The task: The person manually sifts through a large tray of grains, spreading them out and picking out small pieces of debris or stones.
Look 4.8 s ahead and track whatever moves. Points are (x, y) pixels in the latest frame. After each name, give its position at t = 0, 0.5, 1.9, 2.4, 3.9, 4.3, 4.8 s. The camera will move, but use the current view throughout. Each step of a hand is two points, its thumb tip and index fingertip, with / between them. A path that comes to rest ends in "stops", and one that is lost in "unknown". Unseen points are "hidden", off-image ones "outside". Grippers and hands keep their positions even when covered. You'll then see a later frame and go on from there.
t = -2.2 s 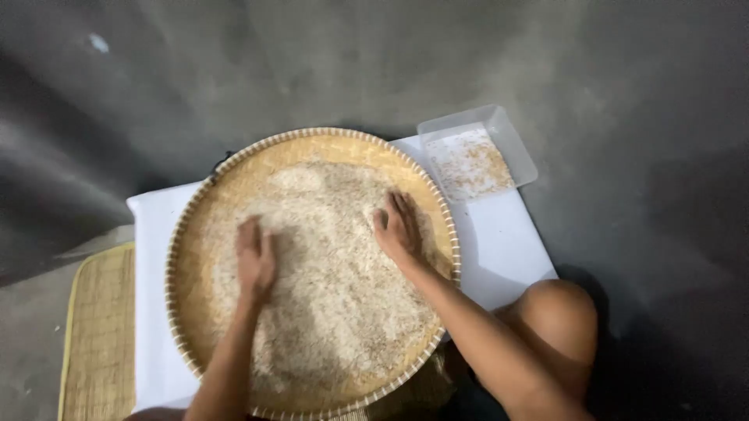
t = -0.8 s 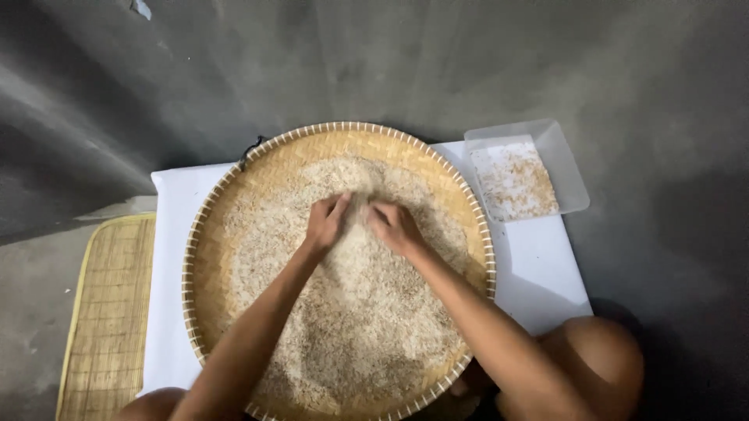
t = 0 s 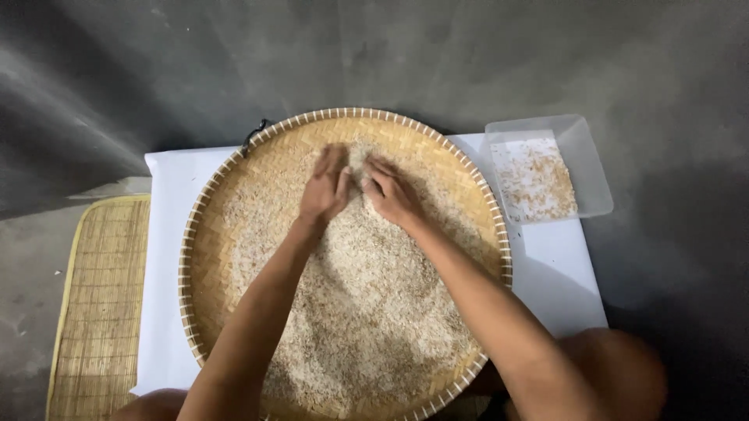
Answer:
pile of rice grains: (357, 275) (351, 268) (349, 267) (348, 266) (347, 258) stops
left hand: (353, 167)/(351, 149) (358, 231)/(362, 229) (327, 276)/(356, 233) (351, 311)/(318, 243) (357, 283)/(358, 286) (350, 261)/(354, 261) (351, 271)/(352, 278)
right hand: (364, 177)/(363, 160) (370, 244)/(368, 246) (395, 279)/(368, 227) (386, 319)/(389, 247) (385, 278)/(379, 276) (373, 289)/(371, 286) (387, 273)/(381, 269)

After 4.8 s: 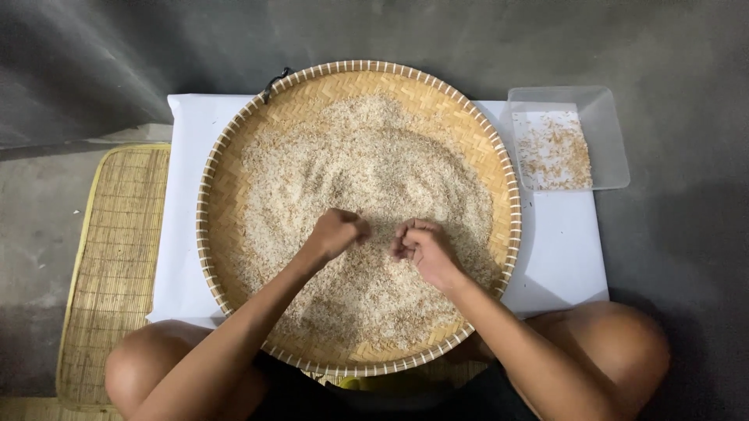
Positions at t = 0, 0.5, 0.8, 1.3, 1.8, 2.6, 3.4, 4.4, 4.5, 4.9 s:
left hand: (367, 233)/(367, 240) (359, 261)/(362, 256) (368, 252)/(364, 251) (352, 225)/(357, 226) (354, 221)/(360, 223) (363, 203)/(366, 218) (360, 197)/(365, 213) (336, 240)/(341, 243) (338, 241)/(343, 242) (340, 242)/(338, 245)
right hand: (403, 237)/(398, 233) (389, 252)/(381, 246) (383, 255)/(376, 249) (398, 236)/(392, 232) (352, 272)/(350, 268) (405, 246)/(400, 240) (379, 259)/(373, 256) (400, 234)/(391, 228) stops

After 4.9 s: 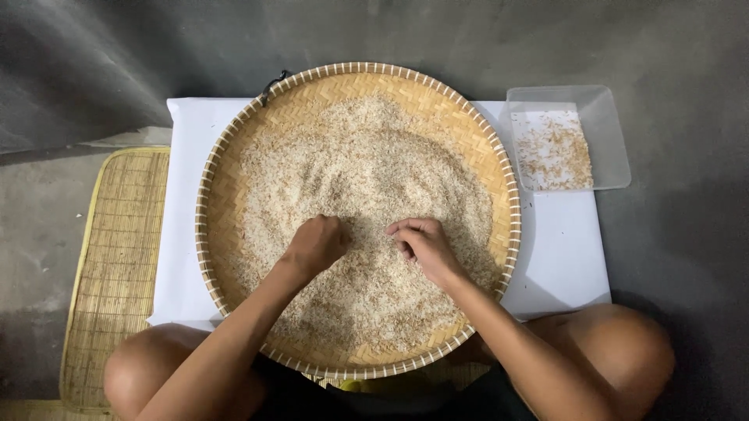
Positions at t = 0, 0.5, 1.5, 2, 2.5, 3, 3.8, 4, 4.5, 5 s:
left hand: (341, 244)/(339, 247) (346, 244)/(349, 245) (341, 208)/(333, 211) (342, 207)/(333, 212) (342, 219)/(335, 230) (349, 225)/(352, 226) (354, 221)/(358, 215) (357, 223)/(360, 219) (338, 195)/(347, 197) (349, 203)/(348, 203)
right hand: (396, 236)/(387, 231) (397, 238)/(385, 232) (371, 264)/(366, 261) (366, 263)/(365, 265) (390, 236)/(385, 233) stops

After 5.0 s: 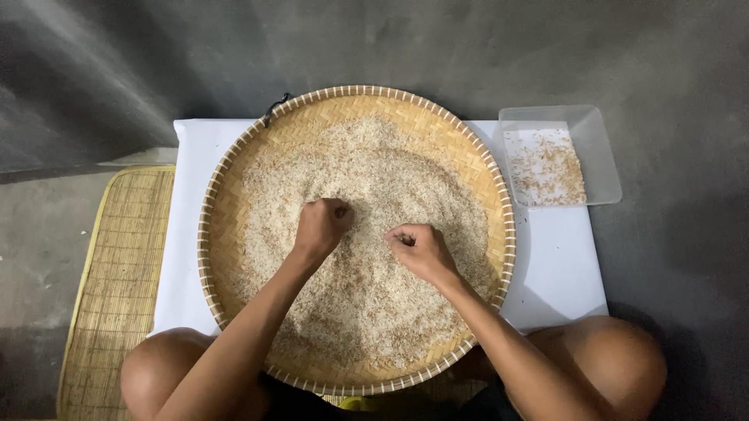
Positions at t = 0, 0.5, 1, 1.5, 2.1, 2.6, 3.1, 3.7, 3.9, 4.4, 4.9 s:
left hand: (350, 218)/(349, 217) (337, 196)/(342, 202) (341, 200)/(347, 206) (357, 207)/(363, 212) (344, 196)/(354, 199) (349, 198)/(357, 202) stops
right hand: (393, 246)/(384, 242) (385, 224)/(381, 219) (397, 207)/(396, 209) (375, 220)/(376, 212) (416, 212)/(409, 206) (390, 242)/(386, 236) (412, 232)/(409, 225) (400, 255)/(394, 252) (404, 246)/(401, 240) (392, 256)/(385, 253) (379, 259)/(381, 257)

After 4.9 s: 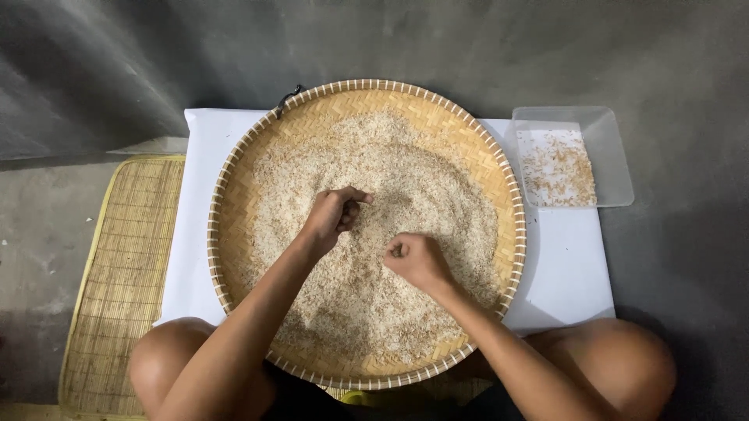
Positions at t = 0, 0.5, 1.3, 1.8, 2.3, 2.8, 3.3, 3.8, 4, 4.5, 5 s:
left hand: (362, 196)/(371, 200) (362, 193)/(371, 198) (362, 195)/(371, 198) (496, 121)/(495, 143) (556, 110)/(538, 120) (295, 180)/(281, 169) (355, 179)/(351, 170) (346, 159)/(336, 146) (344, 164)/(351, 153) (368, 188)/(365, 195) (352, 332)/(378, 268)
right hand: (386, 254)/(387, 253) (404, 240)/(406, 235) (382, 254)/(380, 252) (542, 146)/(542, 145) (600, 132)/(594, 135) (451, 190)/(456, 169) (401, 190)/(414, 175) (408, 165)/(414, 152) (405, 171)/(412, 160) (406, 200)/(397, 194) (408, 325)/(401, 254)

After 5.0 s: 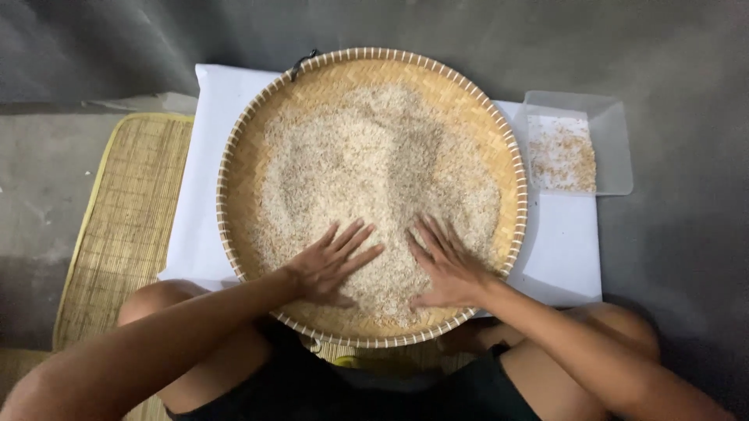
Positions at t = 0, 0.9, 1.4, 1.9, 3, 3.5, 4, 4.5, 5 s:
left hand: (352, 307)/(383, 245) (391, 302)/(411, 296) (395, 203)/(408, 186) (373, 246)/(384, 179) (320, 277)/(332, 204) (348, 249)/(345, 187) (347, 200)/(335, 159) (343, 216)/(324, 194) (366, 200)/(362, 209)
right hand: (408, 302)/(405, 234) (416, 241)/(423, 187) (423, 211)/(437, 168) (404, 234)/(402, 170) (425, 279)/(429, 206) (385, 303)/(375, 254) (369, 231)/(358, 197) (408, 215)/(418, 182) (414, 199)/(416, 198)

